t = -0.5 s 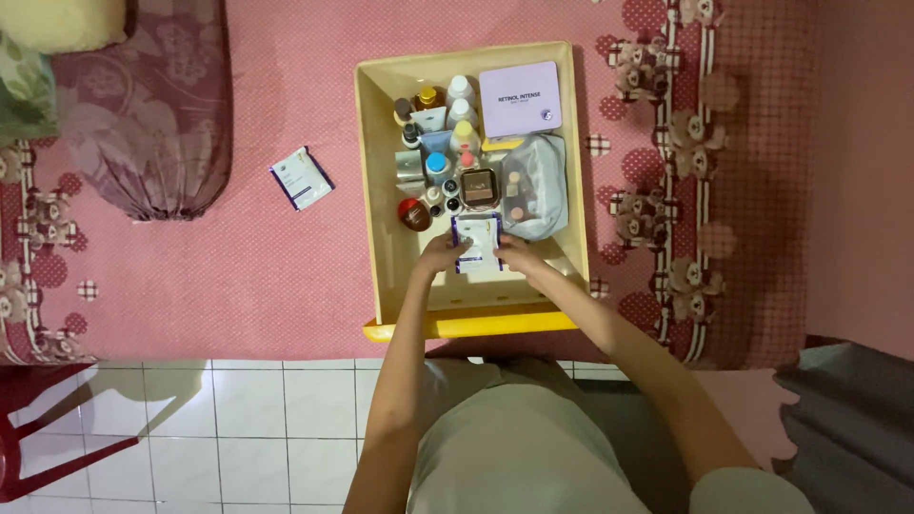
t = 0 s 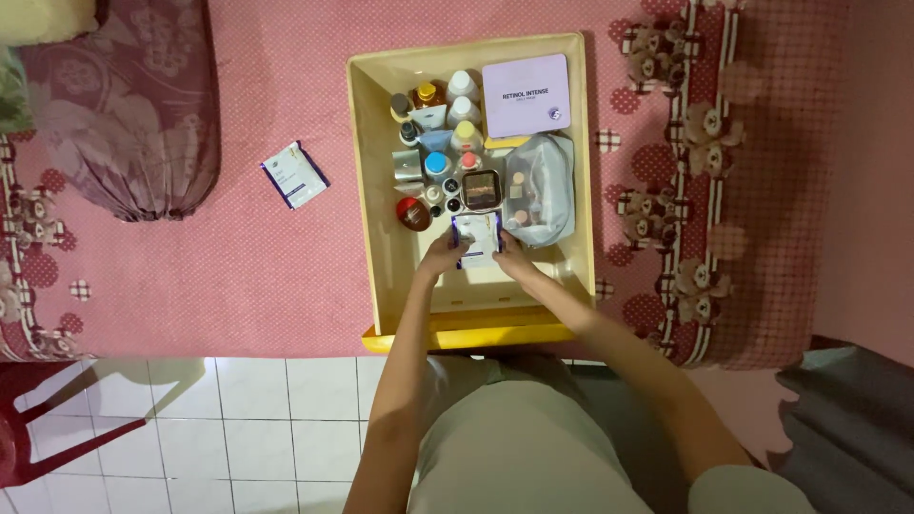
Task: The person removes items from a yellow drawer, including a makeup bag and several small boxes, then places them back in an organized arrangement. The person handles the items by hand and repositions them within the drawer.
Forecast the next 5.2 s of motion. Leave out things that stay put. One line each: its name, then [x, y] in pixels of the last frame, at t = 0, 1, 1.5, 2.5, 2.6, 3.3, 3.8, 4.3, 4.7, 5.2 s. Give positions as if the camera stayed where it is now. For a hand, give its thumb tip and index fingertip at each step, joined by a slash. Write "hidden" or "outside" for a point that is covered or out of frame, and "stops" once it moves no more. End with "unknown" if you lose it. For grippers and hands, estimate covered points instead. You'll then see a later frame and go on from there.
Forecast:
white sachet with purple edges: [477, 240] [463, 226] [463, 226] [463, 226] [463, 226] [463, 226] [463, 226] [463, 226] hidden hidden
white sachet with purple edges: [294, 174] [294, 174] [294, 174] [284, 178] [301, 187] [275, 190] [281, 206] [389, 240] [457, 228] [468, 233]
left hand: [477, 245]/[464, 234] [442, 235]/[436, 221] [305, 239]/[306, 224] [251, 203]/[257, 199] [255, 200]/[257, 195] [250, 201]/[251, 197] [252, 219]/[256, 211] [358, 246]/[360, 239] [427, 232]/[427, 225] [450, 232]/[444, 231]
right hand: [496, 253]/[500, 233] [491, 254]/[487, 231] [376, 253]/[366, 240] [304, 170]/[303, 158] [322, 175]/[321, 164] [294, 183]/[300, 171] [298, 198]/[309, 184] [413, 234]/[420, 217] [483, 228]/[485, 213] [482, 232]/[488, 224]

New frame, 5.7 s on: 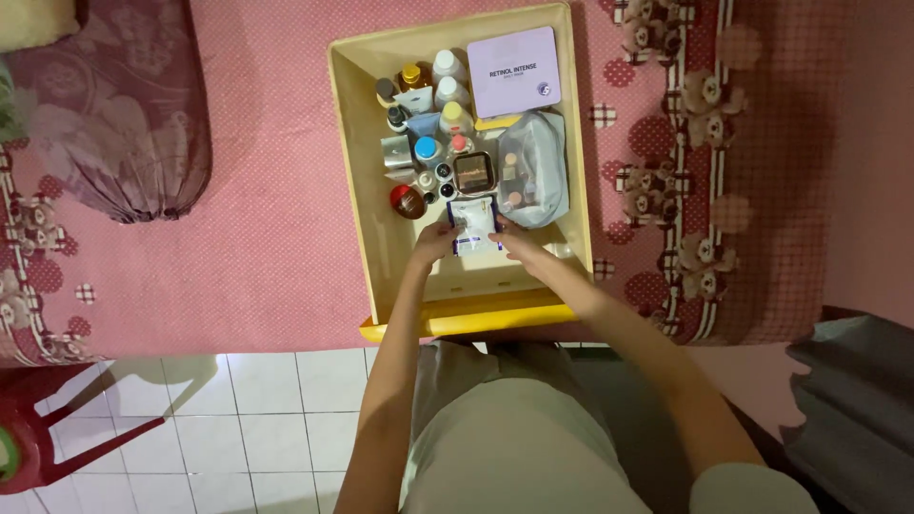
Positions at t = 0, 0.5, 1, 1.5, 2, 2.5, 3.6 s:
left hand: [461, 229]/[452, 227] [469, 226]/[460, 222] [470, 231]/[458, 218] [451, 291]/[437, 261] [458, 312]/[431, 274] [436, 304]/[427, 266] [434, 298]/[427, 262]
right hand: [488, 235]/[500, 217] [484, 239]/[497, 216] [485, 251]/[495, 222] [506, 283]/[499, 253] [521, 299]/[523, 261] [519, 288]/[520, 250] [517, 284]/[515, 249]

